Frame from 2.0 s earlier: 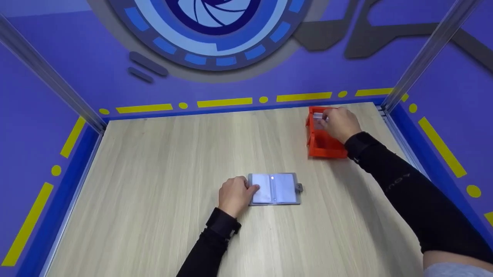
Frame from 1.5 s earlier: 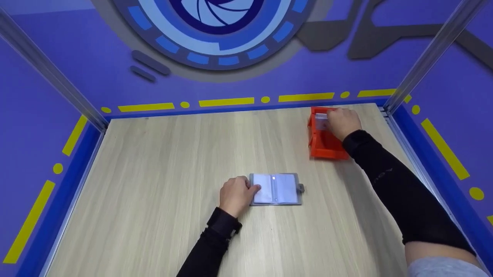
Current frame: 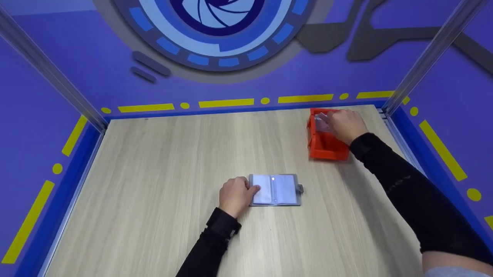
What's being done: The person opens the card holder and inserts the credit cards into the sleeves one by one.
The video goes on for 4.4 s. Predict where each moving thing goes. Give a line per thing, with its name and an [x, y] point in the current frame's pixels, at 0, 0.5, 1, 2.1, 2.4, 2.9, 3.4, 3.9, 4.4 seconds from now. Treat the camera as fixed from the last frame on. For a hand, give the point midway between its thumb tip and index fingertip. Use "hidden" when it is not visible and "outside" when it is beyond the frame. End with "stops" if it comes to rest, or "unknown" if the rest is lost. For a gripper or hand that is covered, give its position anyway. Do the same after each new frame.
pale pink credit card: [324, 122] [309, 131] [293, 148] [277, 186] [273, 185] [270, 187] [266, 188] [262, 189] [261, 189]
right hand: [328, 121] [316, 134] [299, 153] [283, 188] [282, 188] [285, 191] [281, 192] [276, 194] [275, 195]

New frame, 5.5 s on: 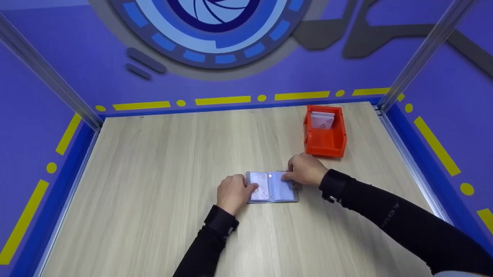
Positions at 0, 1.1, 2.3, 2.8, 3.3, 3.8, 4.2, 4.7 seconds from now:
right hand: [288, 181] [288, 180] [267, 175] [263, 176] [261, 177] [262, 173] [278, 151] [308, 124]

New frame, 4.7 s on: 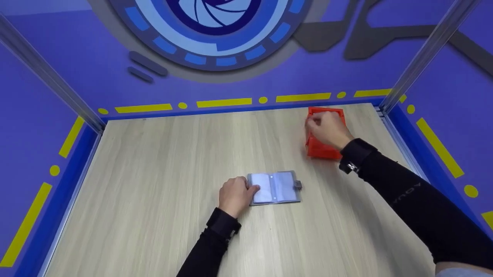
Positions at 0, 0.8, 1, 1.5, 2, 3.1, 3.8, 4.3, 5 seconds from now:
pale pink credit card: [323, 124] [323, 124] [323, 124] [320, 123] [319, 123] [321, 123] [322, 123] [322, 122] [326, 111]
right hand: [309, 126] [329, 126] [328, 125] [328, 124] [330, 122] [329, 123] [334, 120] stops

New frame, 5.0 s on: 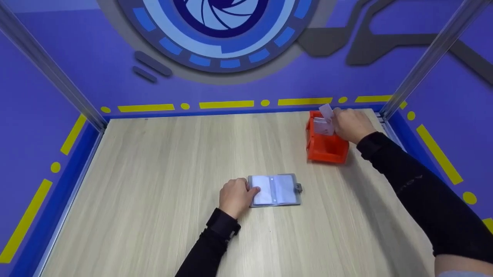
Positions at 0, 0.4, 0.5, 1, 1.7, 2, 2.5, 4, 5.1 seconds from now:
pale pink credit card: [328, 115] [318, 123] [309, 128] [287, 160] [280, 185] [279, 186] [275, 186] [265, 188] [261, 189]
right hand: [334, 123] [325, 127] [317, 133] [295, 165] [291, 188] [290, 189] [286, 189] [279, 194] [278, 190]

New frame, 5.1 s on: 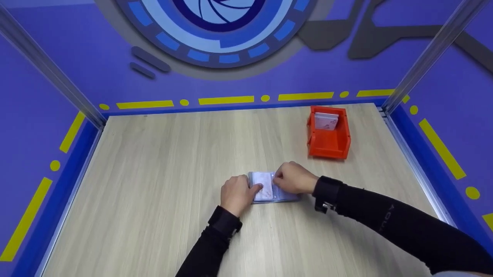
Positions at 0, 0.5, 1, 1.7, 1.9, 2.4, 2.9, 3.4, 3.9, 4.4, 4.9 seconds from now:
right hand: [279, 187] [289, 175] [289, 179] [292, 180] [291, 180] [283, 174] [272, 175] [267, 179] [267, 180] [267, 182] [281, 166]

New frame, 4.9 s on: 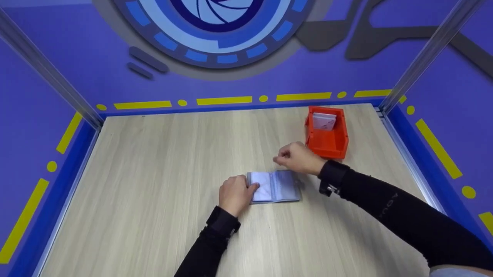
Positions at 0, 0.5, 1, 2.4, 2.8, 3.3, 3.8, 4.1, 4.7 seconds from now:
pale pink credit card: [324, 122] [324, 122] [324, 122] [319, 122] [322, 122] [324, 117] [307, 128] [292, 147] [282, 177]
right hand: [280, 166] [311, 130] [328, 124] [330, 119] [330, 122] [331, 122] [313, 132] [301, 152] [293, 179]

